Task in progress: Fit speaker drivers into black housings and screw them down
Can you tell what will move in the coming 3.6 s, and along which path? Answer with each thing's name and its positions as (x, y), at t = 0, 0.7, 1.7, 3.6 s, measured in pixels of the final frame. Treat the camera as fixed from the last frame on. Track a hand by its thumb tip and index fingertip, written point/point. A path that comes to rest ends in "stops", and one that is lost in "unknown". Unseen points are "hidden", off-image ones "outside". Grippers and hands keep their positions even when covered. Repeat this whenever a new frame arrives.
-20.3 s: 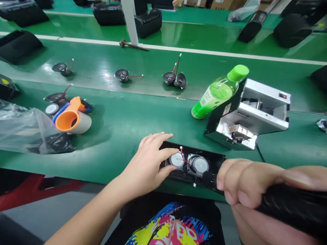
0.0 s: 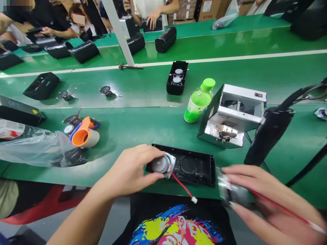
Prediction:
speaker driver with red wire: (163, 164) (168, 160) (168, 159) (169, 161)
speaker driver with red wire: (232, 191) (190, 167) (187, 164) (191, 165)
left hand: (158, 172)/(161, 156) (168, 171)/(167, 158) (164, 165)/(171, 156) unknown
right hand: (243, 209)/(239, 187) (199, 174)/(188, 165) (199, 173)/(183, 165) (265, 141)/(267, 127)

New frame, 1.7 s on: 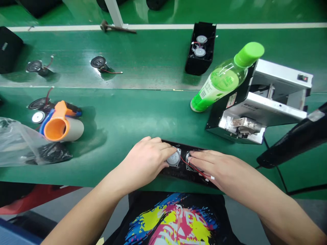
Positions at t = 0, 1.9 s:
right hand: (206, 170)/(188, 162) (300, 141)/(300, 122)

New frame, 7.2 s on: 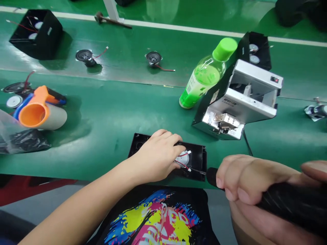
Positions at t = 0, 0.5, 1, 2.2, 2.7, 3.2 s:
left hand: (180, 164)/(183, 153) (179, 163)/(179, 154) (179, 163)/(179, 154) (178, 167)/(179, 163) (176, 175)/(176, 166) (177, 177)/(176, 165)

